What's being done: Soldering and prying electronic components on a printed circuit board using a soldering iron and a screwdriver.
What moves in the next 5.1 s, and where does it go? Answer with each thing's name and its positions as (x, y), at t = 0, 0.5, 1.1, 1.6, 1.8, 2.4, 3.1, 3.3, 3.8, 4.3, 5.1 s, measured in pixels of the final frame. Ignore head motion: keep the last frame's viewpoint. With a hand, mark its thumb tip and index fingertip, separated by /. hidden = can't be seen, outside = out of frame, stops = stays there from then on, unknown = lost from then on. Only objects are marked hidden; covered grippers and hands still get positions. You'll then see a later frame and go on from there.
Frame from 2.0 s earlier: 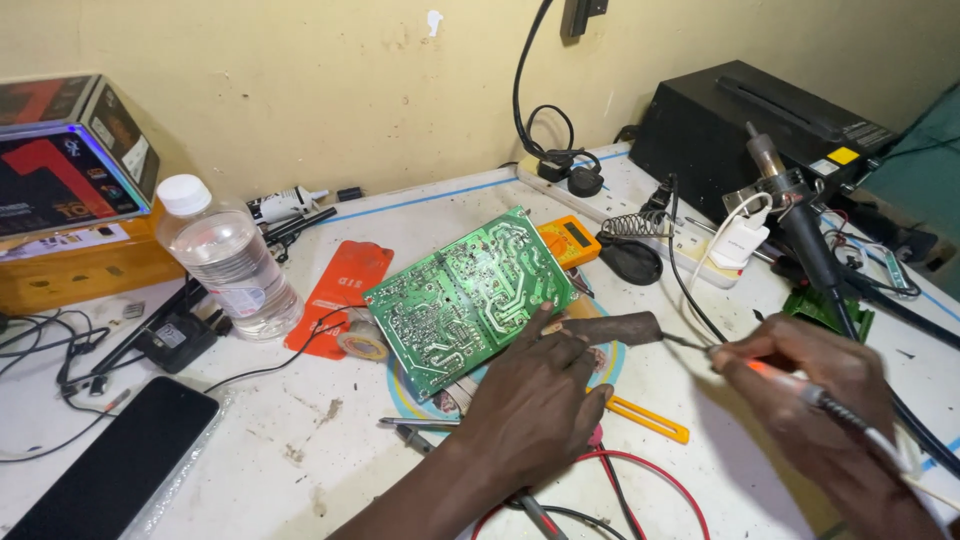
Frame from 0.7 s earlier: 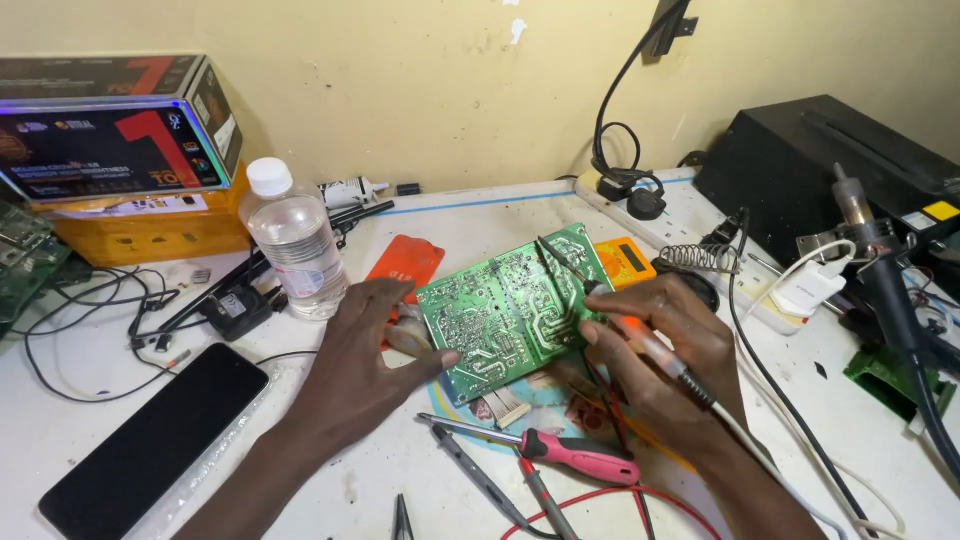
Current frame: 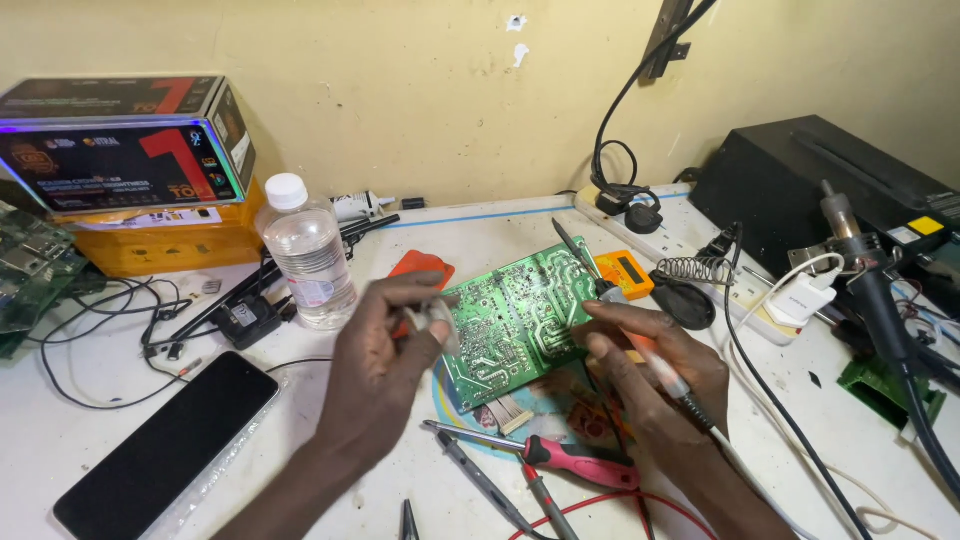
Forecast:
soldering iron with translucent handle: (627, 318) (597, 354) (604, 355) (649, 309) (646, 318) (643, 329) (619, 354) stops
solder wire spool with yellow label: (432, 326) (507, 401) (475, 413) (416, 366) (425, 370) (412, 372) stops
left hand: (443, 326)/(440, 303) (506, 372)/(530, 370) (527, 401)/(518, 403) (462, 348)/(458, 351) (469, 354)/(462, 360) (455, 361)/(449, 361) (458, 362)/(451, 362) (458, 360)/(452, 362) (462, 362)/(455, 363) (464, 363)/(454, 364) (454, 362)/(450, 363)
right hand: (597, 342)/(586, 310) (548, 387)/(554, 345) (567, 387)/(565, 354) (644, 312)/(629, 273) (650, 316)/(629, 289) (656, 334)/(646, 322) (630, 348)/(623, 342) (639, 338)/(632, 337) (628, 347)/(641, 354) (621, 347)/(634, 351) (616, 351)/(636, 350)

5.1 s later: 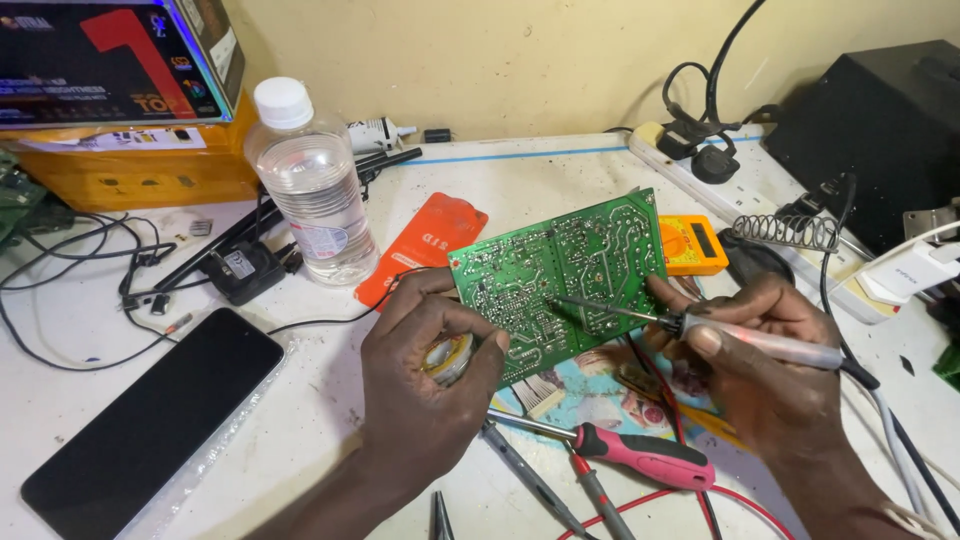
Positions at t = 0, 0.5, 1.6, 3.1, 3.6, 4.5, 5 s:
green printed circuit board: (558, 288) (557, 287) (551, 285) (553, 287) (557, 283) (559, 267) (565, 262)
soldering iron with translucent handle: (711, 330) (707, 347) (709, 352) (704, 347) (704, 342) (690, 312) (696, 342)
left hand: (497, 338)/(492, 340) (501, 342)/(498, 346) (499, 344)/(490, 348) (502, 341)/(493, 342) (496, 330)/(491, 330) (498, 327)/(493, 328) (506, 323)/(500, 322)
right hand: (704, 335)/(730, 334) (695, 349)/(719, 342) (692, 342)/(710, 334) (696, 341)/(713, 333) (696, 341)/(706, 324) (699, 322)/(692, 299) (690, 338)/(704, 345)

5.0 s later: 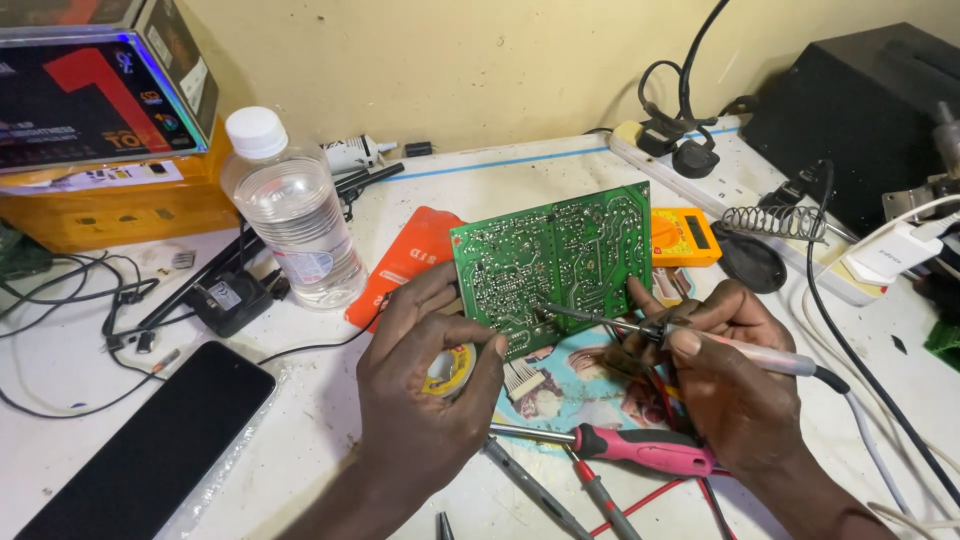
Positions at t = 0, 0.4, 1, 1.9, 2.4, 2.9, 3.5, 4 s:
soldering iron with translucent handle: (690, 341) (684, 337) (682, 334) (679, 337) (675, 337) stops
right hand: (683, 337)/(698, 343) (674, 337)/(694, 340) (674, 329)/(696, 333) (671, 337)/(688, 337) (669, 334)/(685, 335) (663, 339)/(679, 334) stops

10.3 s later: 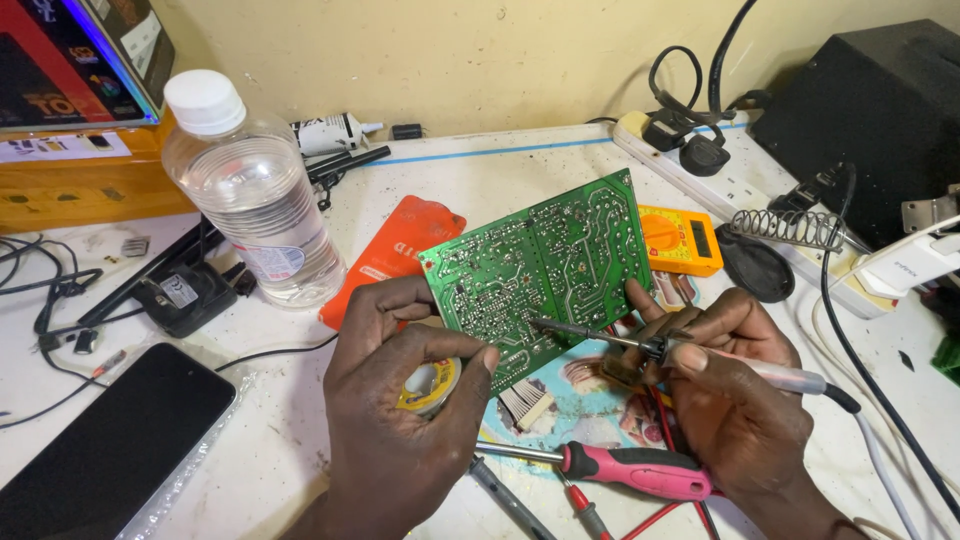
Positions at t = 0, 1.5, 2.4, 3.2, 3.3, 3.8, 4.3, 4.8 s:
green printed circuit board: (535, 280) (538, 281) (540, 282) (544, 292) (542, 290) (546, 289) (572, 292) (574, 297)
soldering iron with translucent handle: (693, 357) (694, 355) (726, 338) (920, 339) (905, 338) (859, 311) (841, 275) (789, 326)
right hand: (688, 355)/(696, 351) (687, 358)/(701, 353) (724, 340)/(729, 346) (890, 331)/(899, 333) (878, 326)/(874, 337) (856, 304)/(864, 305) (867, 280)/(838, 255) (741, 322)/(750, 292)

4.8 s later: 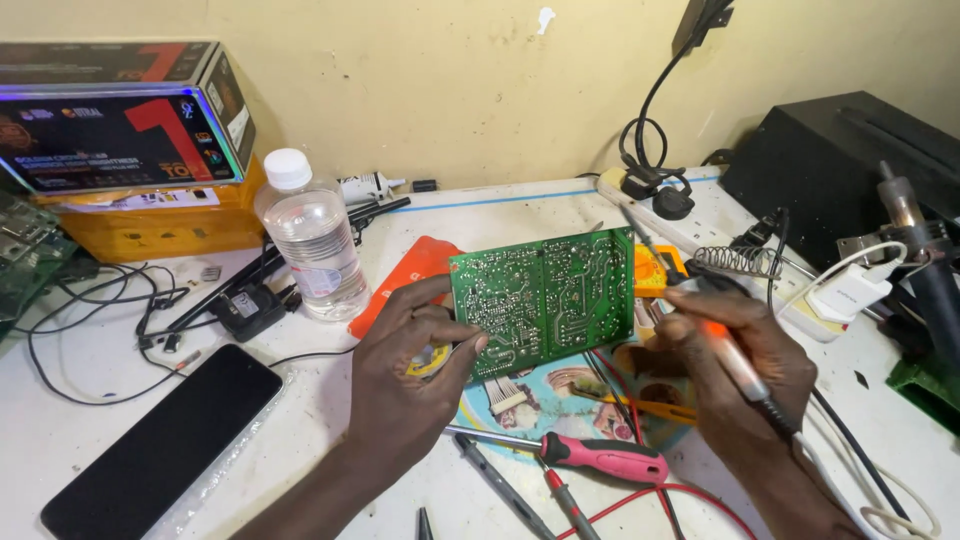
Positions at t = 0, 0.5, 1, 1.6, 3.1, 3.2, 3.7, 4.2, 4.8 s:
green printed circuit board: (543, 303) (534, 301) (532, 303) (530, 298) (523, 292) (525, 292) (521, 290) stops
soldering iron with translucent handle: (708, 326) (741, 318) (652, 359) (615, 379) (638, 358) (638, 356) (625, 355) (620, 354) (609, 353)
solder wire spool with yellow label: (429, 360) (418, 349) (416, 357) (466, 412) (418, 352) (419, 351) (410, 355) (414, 356) (418, 358)
left hand: (480, 337)/(478, 334) (469, 331)/(467, 333) (470, 337)/(465, 337) (534, 404)/(524, 409) (464, 332)/(459, 334) (465, 332)/(458, 336) (457, 327)/(445, 342) (457, 331)/(448, 343) (458, 331)/(454, 340)
right hand: (673, 324)/(679, 301) (713, 302)/(703, 292) (633, 363)/(607, 316) (586, 399)/(563, 366) (635, 358)/(635, 348) (636, 356)/(636, 342) (622, 349)/(624, 350) (620, 352)/(624, 351) (606, 352)/(610, 348)

